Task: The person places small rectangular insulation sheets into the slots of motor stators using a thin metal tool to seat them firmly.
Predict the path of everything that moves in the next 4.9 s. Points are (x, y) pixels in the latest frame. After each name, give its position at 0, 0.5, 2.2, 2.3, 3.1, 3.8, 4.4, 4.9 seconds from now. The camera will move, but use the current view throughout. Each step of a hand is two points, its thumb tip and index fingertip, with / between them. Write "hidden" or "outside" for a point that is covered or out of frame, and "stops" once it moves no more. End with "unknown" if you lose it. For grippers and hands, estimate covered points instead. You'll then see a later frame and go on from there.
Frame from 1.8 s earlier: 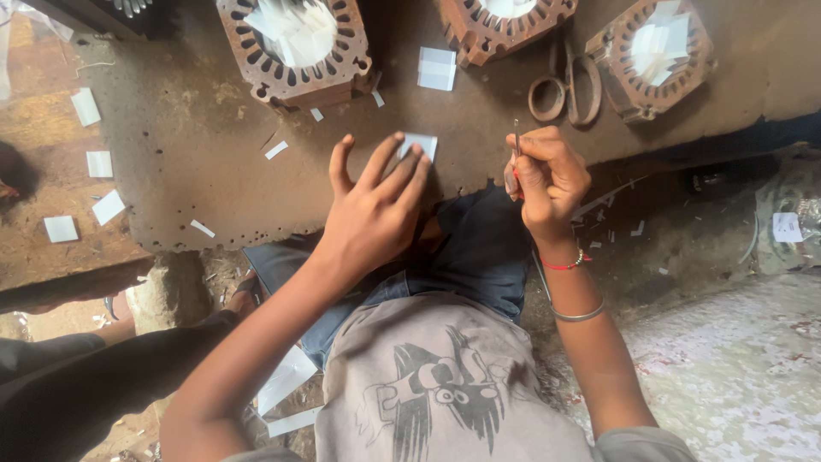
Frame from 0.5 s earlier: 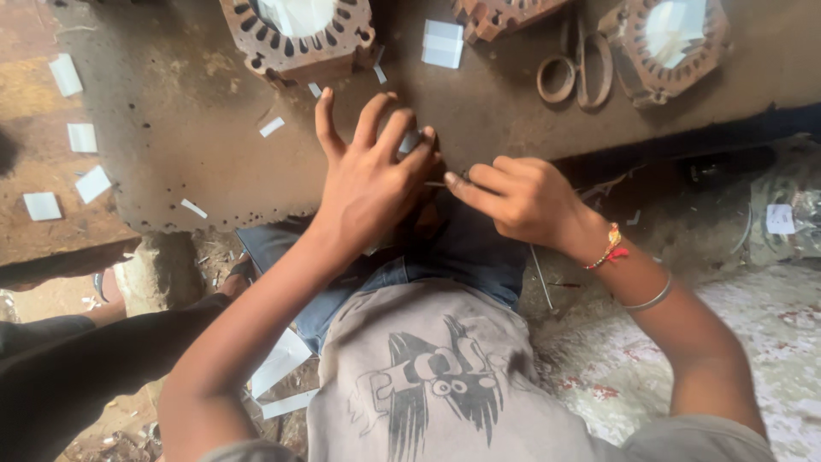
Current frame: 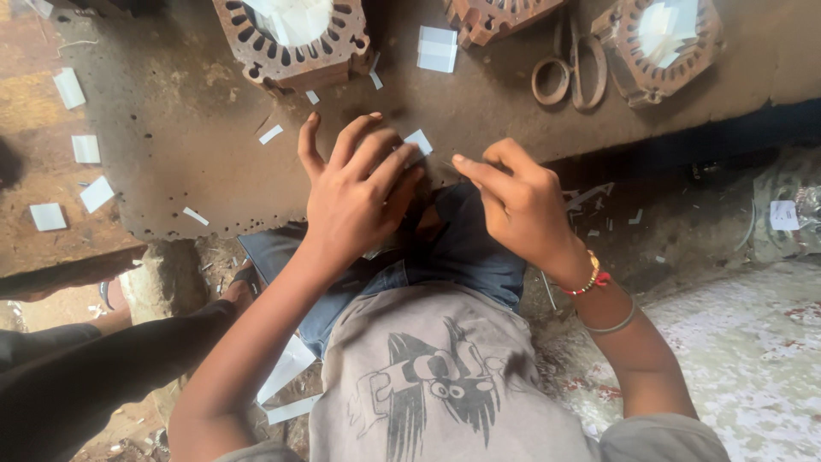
red-handled screwdriver: (467, 171) (449, 164) (518, 138) (519, 138) (469, 157) (449, 171) (477, 162) (454, 154)
small white insulation sheet: (436, 55) (436, 55) (436, 55) (436, 55) (422, 144) (408, 148) (421, 146) (419, 149)
left hand: (416, 173)/(413, 146) (403, 189)/(420, 154) (261, 0)/outside (276, 6)/outside (418, 187)/(438, 151) (421, 176)/(423, 144) (413, 184)/(434, 150) (423, 189)/(432, 153)
right hand: (483, 180)/(458, 158) (477, 174)/(448, 150) (523, 133)/(516, 121) (523, 133)/(517, 119) (493, 162)/(466, 142) (480, 176)/(456, 167) (493, 170)/(471, 152) (475, 164)/(461, 153)

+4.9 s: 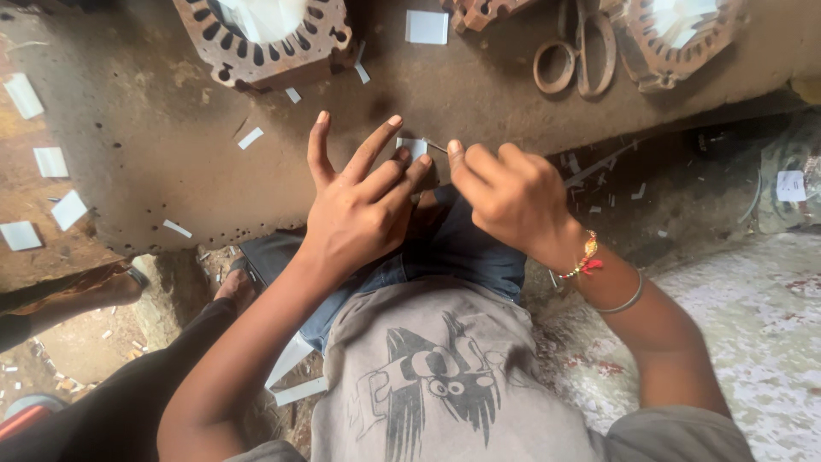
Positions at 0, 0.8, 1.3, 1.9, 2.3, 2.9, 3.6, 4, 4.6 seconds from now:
red-handled screwdriver: (449, 153) (517, 137) (525, 134) (523, 131) (519, 136) (461, 155) (450, 185) (474, 167) (451, 161)
small white insulation sheet: (427, 27) (427, 27) (427, 27) (427, 27) (421, 49) (418, 140) (406, 139) (411, 145) (415, 144)
left hand: (417, 191)/(426, 153) (317, 51)/(342, 44) outside outside (416, 100)/(422, 52) (409, 179)/(429, 143) (410, 171)/(418, 147) (396, 177)/(417, 143) (417, 190)/(421, 153)
right hand: (471, 164)/(457, 152) (521, 130)/(515, 122) (530, 129)/(524, 117) (529, 128)/(524, 118) (525, 128)/(519, 116) (492, 164)/(462, 142) (479, 195)/(454, 185) (502, 178)/(476, 158) (489, 176)/(454, 150)

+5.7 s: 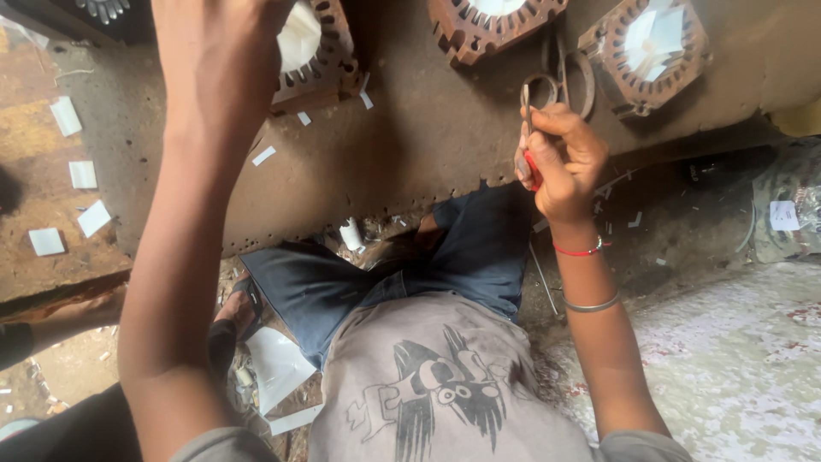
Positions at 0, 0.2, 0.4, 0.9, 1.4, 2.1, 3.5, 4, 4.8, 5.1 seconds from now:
red-handled screwdriver: (530, 141) (530, 140) (532, 148) (465, 270) (395, 211) (425, 288) (438, 233) (417, 213) (419, 124) (424, 143)
left hand: (239, 11)/outside (244, 15)/outside (248, 14)/outside (475, 224)/(496, 202) (375, 142)/(394, 113) (411, 247)/(433, 231) (434, 171)/(456, 159) (413, 133)/(438, 125) (408, 59)/(436, 50) (415, 93)/(441, 82)
right hand: (533, 134)/(526, 118) (535, 138)/(530, 120) (538, 144)/(534, 127) (473, 253)/(462, 222) (535, 294)/(536, 291) (509, 319)/(510, 322) (510, 283)/(507, 284) (533, 275)/(526, 272) (512, 266)/(513, 265) (507, 259)/(509, 260)

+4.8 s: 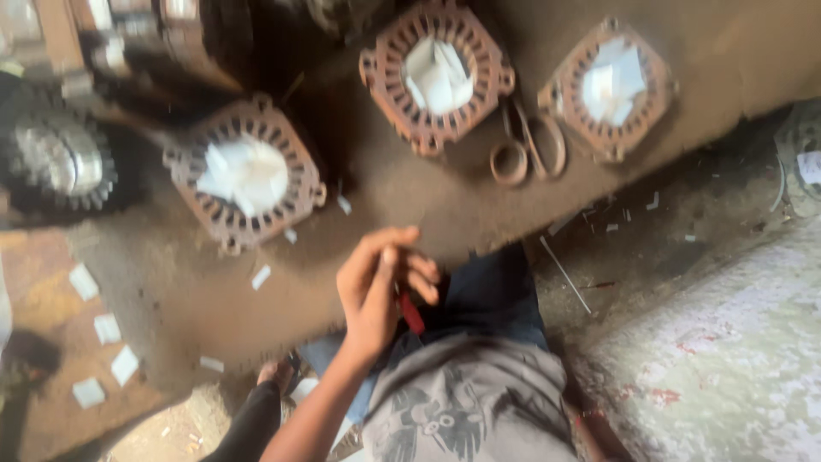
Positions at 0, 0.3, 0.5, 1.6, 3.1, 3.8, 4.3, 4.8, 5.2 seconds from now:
red-handled screwdriver: (408, 305) (416, 310) (417, 304) (515, 248) (531, 232) (522, 233) (521, 230) (516, 228) (515, 234)
stack of white insulation sheets: hidden hidden hidden hidden hidden hidden (416, 237) (421, 286) (411, 262)
left hand: (388, 251)/(410, 234) (399, 265)/(420, 249) (406, 259)/(426, 245) (401, 241)/(399, 207) (433, 288)/(435, 278) (411, 144)/(419, 147) (402, 223)/(405, 189) (415, 279)/(408, 247) (399, 277)/(405, 243)
right hand: (519, 344)/(520, 341) (513, 336)/(515, 335) (512, 337)/(515, 336) (521, 232)/(503, 243) (528, 238)/(517, 243) (519, 239)/(512, 240) (517, 238)/(509, 236) stops

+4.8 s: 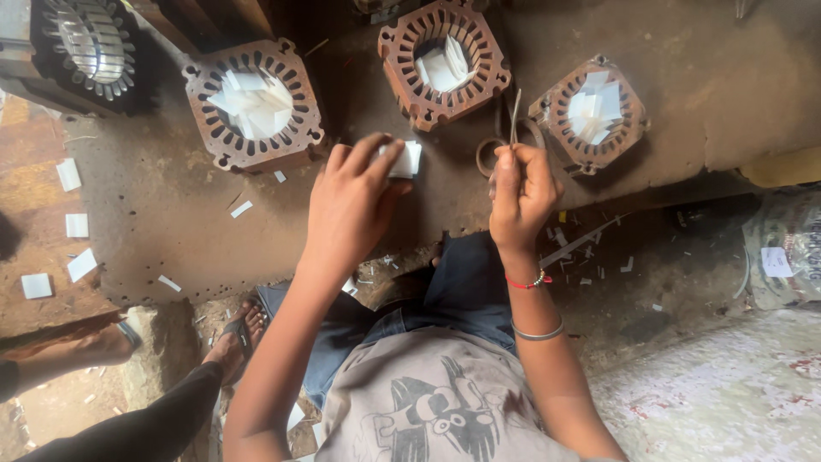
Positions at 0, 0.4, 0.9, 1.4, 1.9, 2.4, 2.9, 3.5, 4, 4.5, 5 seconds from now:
red-handled screwdriver: (512, 144) (510, 148) (496, 167) (445, 226) (443, 224) (442, 230) (438, 224) (437, 247) (447, 232) (439, 233) (430, 234)
stack of white insulation sheets: (403, 159) (397, 143) (392, 147) stops
small white insulation sheet: hidden hidden (413, 198) (408, 218) (410, 217) (408, 220) (406, 219) (400, 210) (403, 217) (407, 225) (400, 216)
left hand: (399, 182)/(397, 143) (383, 184)/(396, 147) (410, 237)/(412, 200) (407, 255)/(418, 221) (409, 258)/(415, 226) (413, 265)/(420, 236) (416, 264)/(416, 224) (408, 241)/(417, 206) (397, 254)/(408, 224) (402, 263)/(413, 239) (401, 248)/(407, 211)
right hand: (507, 153)/(500, 155) (505, 154)/(498, 157) (502, 175)/(493, 169) (466, 239)/(442, 217) (476, 242)/(444, 213) (477, 241)/(443, 217) (465, 240)/(440, 216) (463, 261)/(438, 247) (473, 241)/(440, 223) (474, 243)/(439, 225) (451, 242)/(437, 231)

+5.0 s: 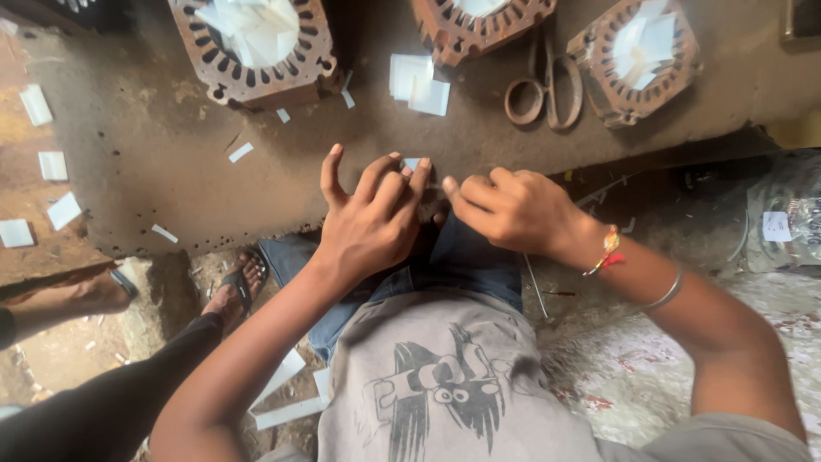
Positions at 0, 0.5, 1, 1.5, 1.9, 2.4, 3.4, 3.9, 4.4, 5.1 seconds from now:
red-handled screwdriver: (446, 187) (505, 153) (510, 149) (509, 148) (509, 146) (495, 158) (492, 164) (495, 157) (518, 131) (521, 126)
small white insulation sheet: (414, 166) (404, 151) hidden hidden hidden hidden hidden hidden hidden hidden
left hand: (414, 201)/(422, 159) (357, 164)/(386, 147) (207, 12)/outside (221, 6)/outside (400, 122)/(405, 87) (415, 201)/(423, 161) (361, 220)/(364, 198) (295, 270)/(303, 264) outside (400, 174)/(400, 148)
right hand: (469, 197)/(454, 184) (513, 146)/(500, 130) (515, 145)/(504, 128) (515, 144)/(504, 128) (516, 143)/(505, 128) (500, 161)/(485, 143) (498, 161)/(484, 149) (500, 158)/(486, 149) (519, 121)/(504, 112) (527, 114)/(509, 109)

